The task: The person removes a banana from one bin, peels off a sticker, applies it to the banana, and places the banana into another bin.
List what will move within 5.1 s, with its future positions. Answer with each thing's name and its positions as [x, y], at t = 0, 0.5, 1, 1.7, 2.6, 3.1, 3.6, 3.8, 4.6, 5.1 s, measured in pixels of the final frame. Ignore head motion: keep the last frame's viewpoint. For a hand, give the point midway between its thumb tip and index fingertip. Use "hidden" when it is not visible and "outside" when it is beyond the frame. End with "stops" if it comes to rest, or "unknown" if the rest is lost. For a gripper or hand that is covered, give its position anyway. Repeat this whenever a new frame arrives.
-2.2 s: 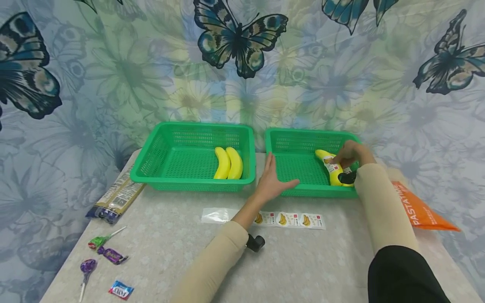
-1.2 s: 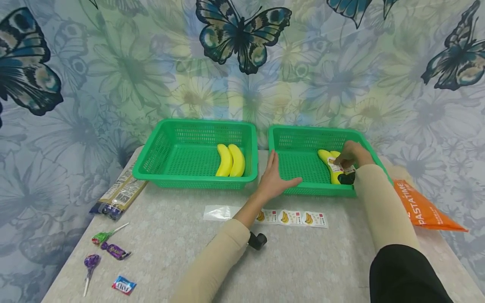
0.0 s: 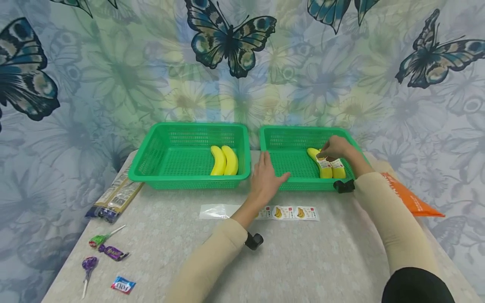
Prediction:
left hand: [272, 161] [256, 163] [195, 156] [140, 157] stops
right hand: [312, 156] [304, 158] [296, 160] [291, 163] [277, 161] [256, 155] [232, 145] [222, 142] [210, 150] [211, 153]

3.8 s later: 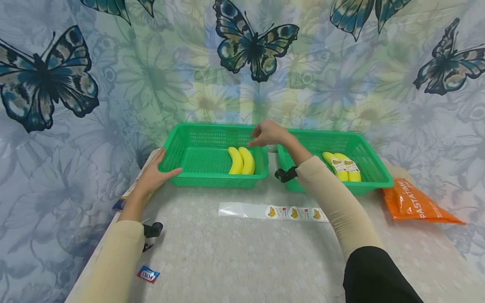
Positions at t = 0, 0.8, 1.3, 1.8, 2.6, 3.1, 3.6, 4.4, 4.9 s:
yellow banana: [237, 161] [237, 161] [237, 161] [234, 162] [234, 162] [234, 158] [242, 151] [271, 171] [281, 225]
right hand: [243, 142] [229, 150] [229, 153] [226, 159] [226, 159] [227, 154] [235, 146] [261, 167] [269, 212]

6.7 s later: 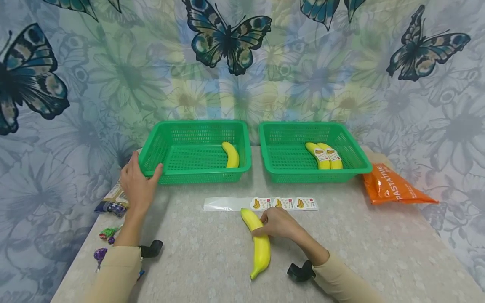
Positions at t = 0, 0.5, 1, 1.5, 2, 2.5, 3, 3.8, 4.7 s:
left hand: [146, 158] [218, 193] [236, 212] [237, 218] unknown
right hand: [253, 234] [254, 234] [254, 233] [253, 232] [253, 233] [254, 220] [250, 203] [246, 203] [250, 197]

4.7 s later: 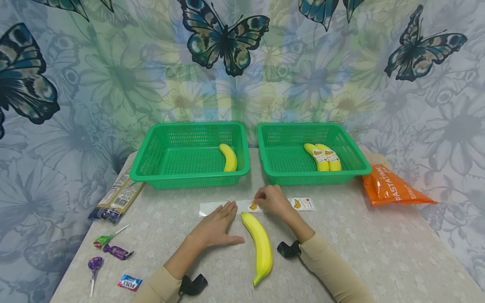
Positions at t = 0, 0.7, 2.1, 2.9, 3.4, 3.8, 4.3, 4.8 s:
white sticker with banana picture: [256, 205] [265, 204] [266, 202] [259, 230] stops
right hand: [249, 200] [259, 197] [261, 195] [255, 223] [257, 227] [256, 227] [255, 229] [254, 224]

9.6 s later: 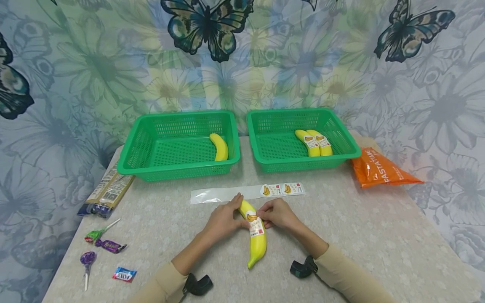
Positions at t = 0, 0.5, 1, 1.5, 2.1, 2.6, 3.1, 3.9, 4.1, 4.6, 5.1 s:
left hand: [242, 209] [239, 206] [241, 217] [241, 218] [241, 218] [241, 218] [241, 215] [258, 153] [258, 145] [262, 143] unknown

